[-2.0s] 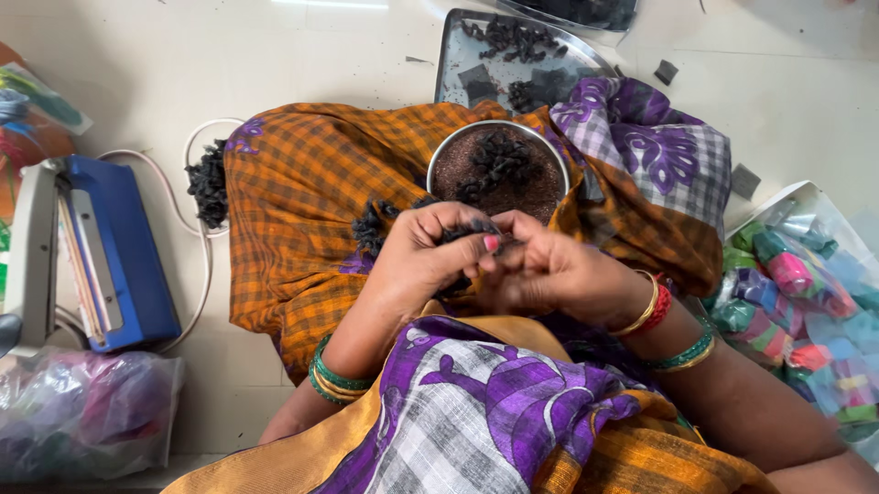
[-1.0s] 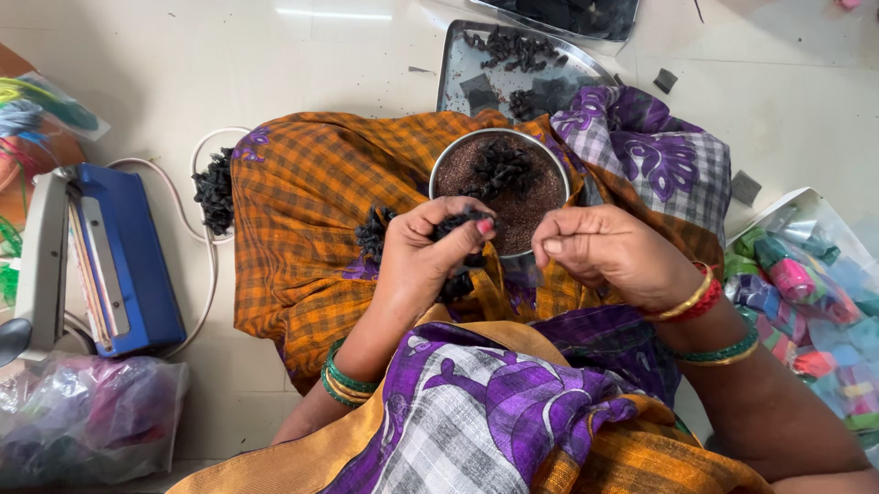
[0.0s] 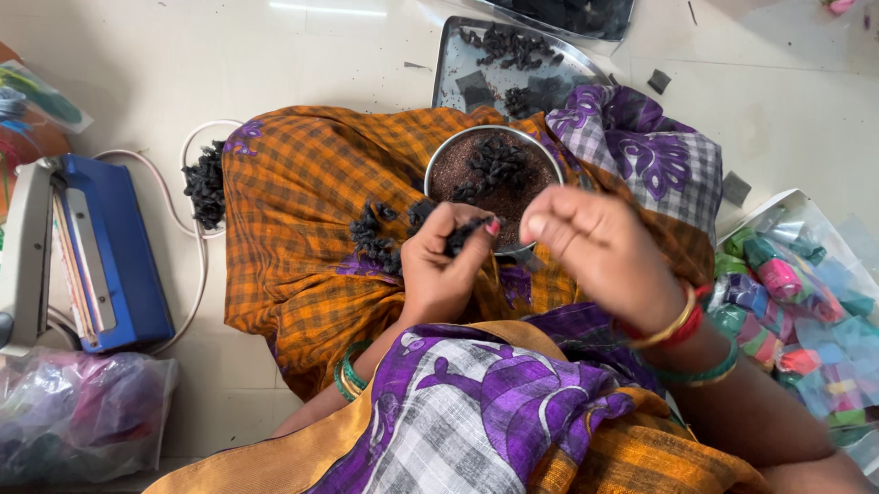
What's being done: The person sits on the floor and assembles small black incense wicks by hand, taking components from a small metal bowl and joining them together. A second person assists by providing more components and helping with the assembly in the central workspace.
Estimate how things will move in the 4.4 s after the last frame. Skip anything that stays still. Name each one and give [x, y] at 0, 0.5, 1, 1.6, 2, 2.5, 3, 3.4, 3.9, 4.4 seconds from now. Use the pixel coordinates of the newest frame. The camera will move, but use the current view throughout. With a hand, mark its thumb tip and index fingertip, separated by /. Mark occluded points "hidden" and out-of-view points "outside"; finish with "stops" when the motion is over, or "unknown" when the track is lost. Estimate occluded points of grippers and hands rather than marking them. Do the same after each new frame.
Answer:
string of black wicks: [463, 236] [481, 253] [452, 236] [469, 245] [457, 233] [452, 231] [449, 234] [462, 235] [455, 225] [444, 240]
left hand: [493, 226]/[492, 223] [500, 256]/[504, 257] [469, 235]/[460, 223] [492, 246]/[480, 234] [476, 233]/[474, 224] [457, 220]/[465, 215] [460, 226]/[444, 214] [478, 238]/[474, 227] [465, 230]/[468, 212] [466, 238]/[466, 233]
right hand: [536, 224]/[529, 242] [531, 235]/[525, 248] [582, 290]/[544, 272] [502, 280]/[499, 193] [502, 284]/[486, 211] [565, 251]/[551, 221] [550, 292]/[542, 298] [500, 264]/[498, 179] [512, 262]/[479, 240] [656, 228]/[635, 203]

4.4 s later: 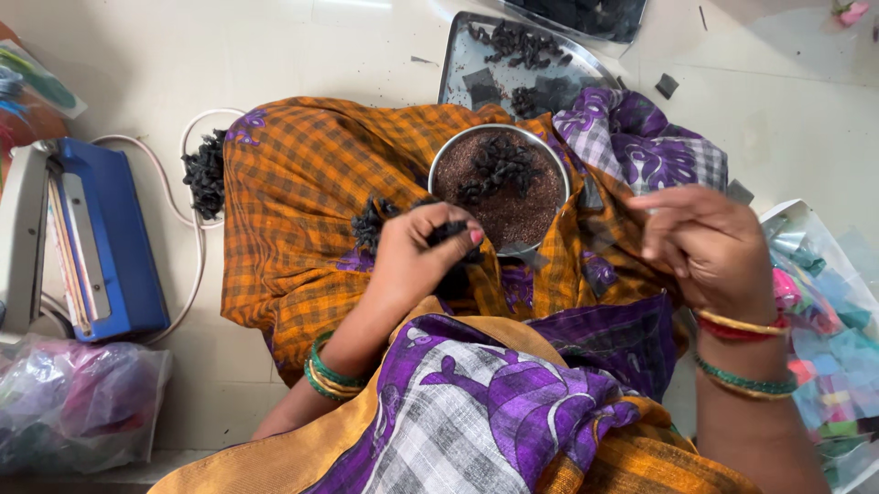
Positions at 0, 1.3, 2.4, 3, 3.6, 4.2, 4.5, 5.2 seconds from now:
string of black wicks: [450, 236] [468, 225] [469, 230] [477, 233] [470, 221] [478, 218] [464, 217] [467, 217]
left hand: [474, 234]/[474, 230] [480, 224]/[482, 220] [492, 227]/[493, 220] [498, 229]/[498, 222] [488, 219]/[478, 214] [481, 221]/[488, 208] [474, 212]/[475, 206] [478, 215]/[479, 202]
right hand: [665, 230]/[646, 203] [503, 225]/[508, 216] [503, 210]/[502, 214] [516, 217]/[511, 221] [567, 310]/[534, 297] [544, 268]/[508, 227] [646, 213]/[665, 148] [531, 262]/[491, 228]

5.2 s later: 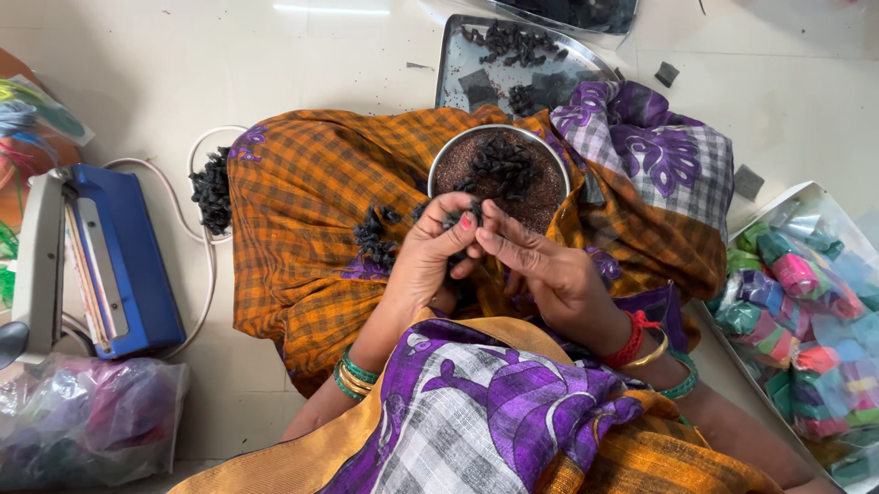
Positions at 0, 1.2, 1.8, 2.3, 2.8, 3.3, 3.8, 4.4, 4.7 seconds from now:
string of black wicks: [461, 220] [454, 222] [472, 233] [449, 225] [455, 226] [473, 222] [457, 221] [468, 237] [466, 229]
left hand: [473, 217]/[473, 204] [475, 214]/[476, 220] [493, 237]/[491, 235] [480, 222]/[478, 222] [485, 226]/[485, 225] [492, 221]/[493, 214] [477, 206]/[473, 201] [500, 243]/[499, 239] [488, 228]/[476, 217]
right hand: [528, 262]/[484, 230] [512, 194]/[519, 184] [512, 236]/[510, 232] [543, 229]/[535, 228] [543, 220]/[535, 227] [506, 218]/[504, 232] [490, 264]/[491, 276] [619, 194]/[602, 201] [593, 228]/[566, 225]

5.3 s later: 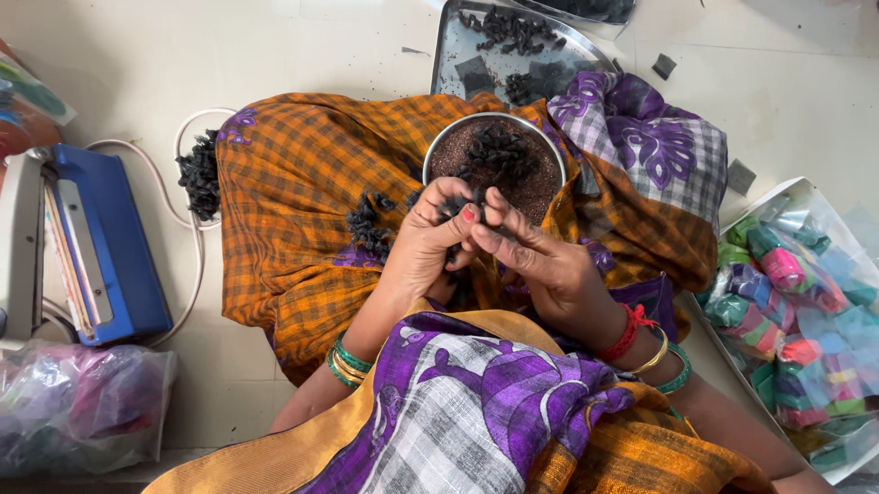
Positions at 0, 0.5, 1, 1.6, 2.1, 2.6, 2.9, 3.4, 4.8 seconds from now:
string of black wicks: [459, 211] [444, 212] [468, 217] [435, 215] [422, 223] [421, 214] [449, 208] [451, 214] [457, 223]
left hand: [468, 208]/[465, 198] [459, 200]/[463, 193] [493, 224]/[485, 214] [451, 211]/[456, 207] [439, 200]/[437, 201] [429, 180]/[431, 182] [468, 200]/[472, 198] [470, 214]/[471, 203] [483, 214]/[478, 206]
right hand: [524, 253]/[482, 224] [642, 194]/[650, 137] [516, 260]/[516, 172] [625, 234]/[626, 188] [512, 188]/[502, 176] [501, 179]/[497, 143] [501, 204]/[510, 189] [517, 228]/[509, 214] [505, 241]/[504, 247]

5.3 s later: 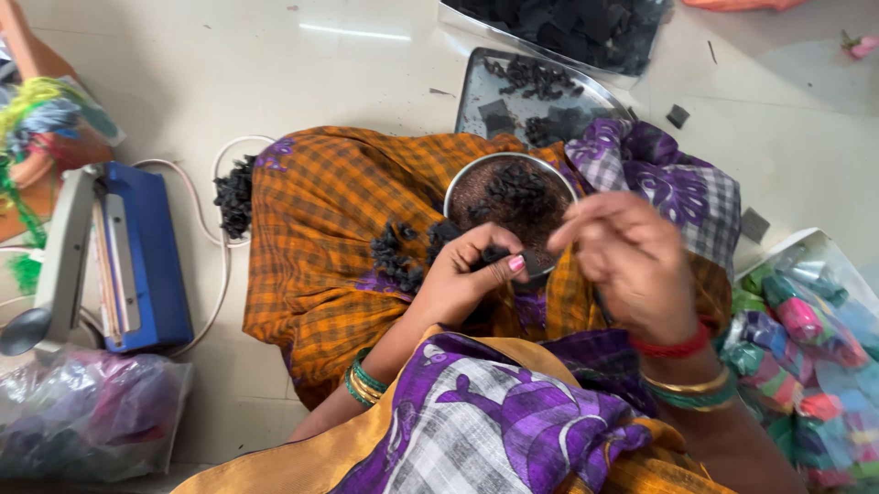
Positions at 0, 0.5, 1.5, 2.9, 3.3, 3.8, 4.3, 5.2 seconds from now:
string of black wicks: [492, 257] [503, 230] [471, 224] [472, 227] [454, 221] [464, 217] [478, 222] [484, 160]
left hand: [520, 262]/[518, 257] [522, 229]/[513, 223] [472, 215]/[476, 207] [499, 221]/[497, 220] [459, 185]/[460, 185] [487, 200]/[489, 199] [499, 215]/[501, 212] [521, 160]/[516, 163]
right hand: [577, 233]/[569, 226] [569, 245]/[561, 165] [616, 282]/[562, 269] [610, 197]/[601, 187] [503, 214]/[504, 203] [571, 185]/[582, 164] [530, 230]/[529, 202] [600, 171]/[586, 175]

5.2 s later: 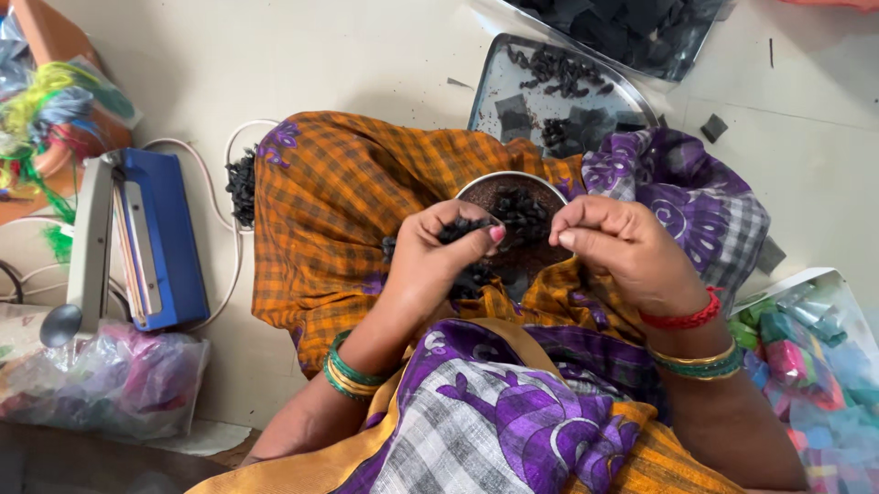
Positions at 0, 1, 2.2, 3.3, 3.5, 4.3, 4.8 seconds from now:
string of black wicks: [464, 231] [495, 210] [511, 200] [526, 204] [530, 212] [467, 225] [486, 272]
left hand: [496, 233]/[493, 233] [522, 203]/[523, 198] [529, 203]/[523, 192] [544, 211]/[536, 202] [540, 216]/[545, 203] [492, 218]/[486, 218] [508, 280]/[503, 272]
right hand: [565, 242]/[553, 243] [557, 237]/[548, 241] [561, 253]/[544, 196] [567, 259]/[554, 204] [579, 254]/[551, 228] [690, 281]/[668, 261] [610, 237]/[598, 228]

